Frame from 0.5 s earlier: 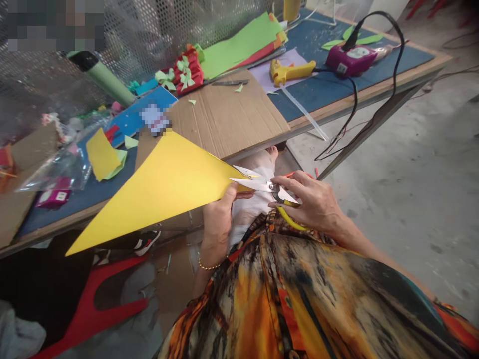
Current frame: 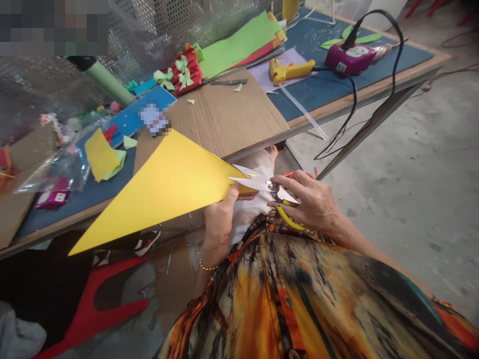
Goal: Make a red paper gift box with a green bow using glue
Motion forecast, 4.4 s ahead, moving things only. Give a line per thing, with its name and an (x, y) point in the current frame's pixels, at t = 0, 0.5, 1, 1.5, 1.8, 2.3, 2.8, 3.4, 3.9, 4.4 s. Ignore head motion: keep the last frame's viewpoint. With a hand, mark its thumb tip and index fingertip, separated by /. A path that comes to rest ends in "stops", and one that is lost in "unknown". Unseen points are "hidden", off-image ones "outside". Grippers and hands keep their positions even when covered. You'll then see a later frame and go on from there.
yellow paper triangle: (168, 182) (173, 182) (174, 183) (175, 183) (175, 184) (177, 184) (189, 185) (197, 184) stops
yellow-handled scissors: (272, 186) (272, 187) (281, 183) (273, 189) (273, 188) (277, 190) (274, 186) (274, 186) (275, 186) (278, 185)
left hand: (241, 180)/(239, 177) (246, 179)/(246, 182) (246, 178)/(247, 187) unknown
right hand: (269, 198)/(272, 181) (270, 199)/(271, 180) (273, 198)/(273, 181) (271, 201)/(271, 183) (270, 202)/(270, 183) (272, 202)/(271, 186) (269, 198)/(270, 181) (275, 195)/(271, 181) (279, 193)/(272, 181) (274, 198)/(274, 181)

